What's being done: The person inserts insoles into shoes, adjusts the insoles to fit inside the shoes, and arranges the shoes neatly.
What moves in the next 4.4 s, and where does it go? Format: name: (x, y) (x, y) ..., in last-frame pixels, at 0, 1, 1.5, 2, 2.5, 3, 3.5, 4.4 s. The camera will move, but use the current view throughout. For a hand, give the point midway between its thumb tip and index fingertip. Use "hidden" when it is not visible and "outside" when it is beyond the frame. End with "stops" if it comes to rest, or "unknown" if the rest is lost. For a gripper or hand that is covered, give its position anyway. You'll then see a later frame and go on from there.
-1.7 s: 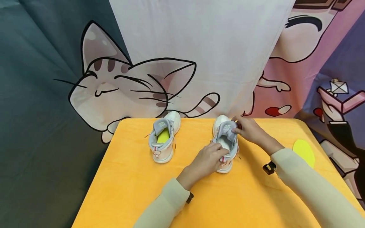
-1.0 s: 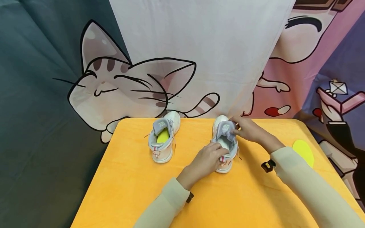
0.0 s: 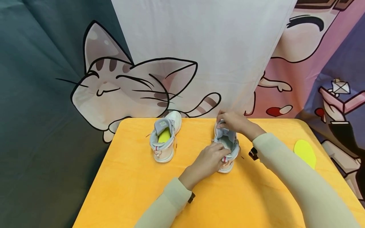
left hand: (227, 156) (227, 157) (217, 134) (219, 139) (217, 138) (212, 142) (214, 143) (205, 148)
right hand: (218, 128) (229, 128) (232, 145) (234, 142) (238, 140) (233, 143) (231, 146) (272, 146)

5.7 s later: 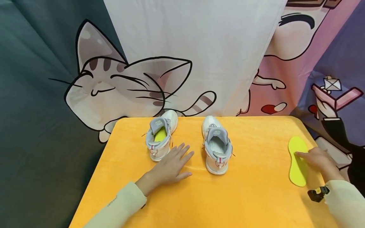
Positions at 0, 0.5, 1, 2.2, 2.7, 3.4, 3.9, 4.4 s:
yellow insole: (298, 161) (298, 161) (298, 158) (255, 138) (236, 137) (234, 133) (222, 140) (217, 144)
left hand: (193, 164) (192, 163) (189, 155) (196, 139) (211, 143) (222, 138) (213, 128) (209, 129)
right hand: (305, 158) (306, 158) (310, 148) (264, 130) (245, 127) (240, 121) (227, 127) (221, 132)

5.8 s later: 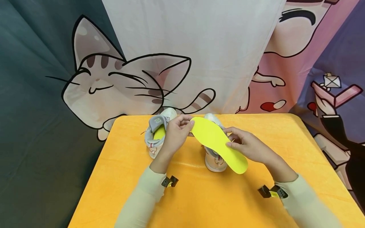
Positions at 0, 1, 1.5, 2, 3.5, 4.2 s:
white and pink sneaker: (214, 152) (214, 152) (214, 152) (214, 152) (217, 144) (220, 146)
yellow insole: (218, 142) (215, 131) (220, 131) (228, 124) (247, 141) (239, 136)
left hand: (194, 121) (196, 127) (199, 127) (197, 118) (217, 129) (215, 130)
right hand: (224, 139) (215, 132) (219, 133) (227, 126) (247, 142) (239, 137)

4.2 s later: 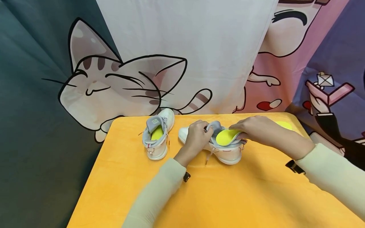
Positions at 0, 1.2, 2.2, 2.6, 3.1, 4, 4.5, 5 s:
yellow insole: (235, 135) (220, 140) (223, 138) (223, 138) (219, 138) (220, 139) (218, 140) (216, 142)
right hand: (235, 136) (226, 140) (224, 140) (232, 145) (230, 142) (227, 142) (226, 144) (219, 141)

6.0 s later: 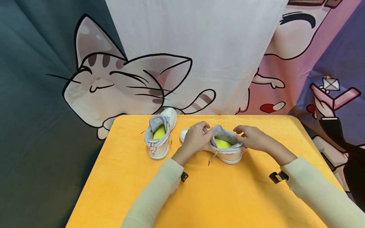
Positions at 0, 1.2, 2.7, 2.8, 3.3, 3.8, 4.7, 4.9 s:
left hand: (214, 129) (201, 136) (203, 136) (203, 136) (203, 137) (203, 137) (207, 136) (209, 137)
right hand: (234, 135) (230, 133) (216, 138) (216, 138) (214, 139) (218, 140) (222, 139) (225, 133)

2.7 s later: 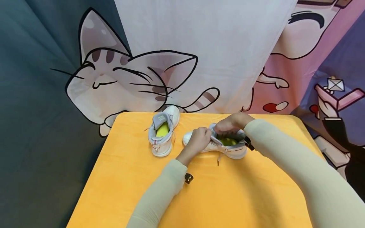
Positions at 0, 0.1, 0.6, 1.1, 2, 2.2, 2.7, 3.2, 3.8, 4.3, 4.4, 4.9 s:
white and pink sneaker: (218, 143) (218, 143) (218, 144) (218, 144) (218, 144) (219, 143) (219, 141) (223, 141) (223, 143) (219, 147) (219, 148) (220, 151)
yellow insole: (228, 142) (227, 142) (228, 142) (228, 142) (227, 142) (229, 143) (229, 142) (231, 145) (224, 143) (217, 147) (216, 148) (212, 151)
left hand: (207, 134) (208, 135) (207, 135) (208, 135) (211, 135) (213, 135) (224, 156) (223, 149) (217, 136) (214, 136) stops
right hand: (220, 136) (220, 137) (219, 138) (222, 139) (227, 138) (229, 132) (224, 134) (231, 136) (232, 144) (228, 153) (227, 154) (226, 157)

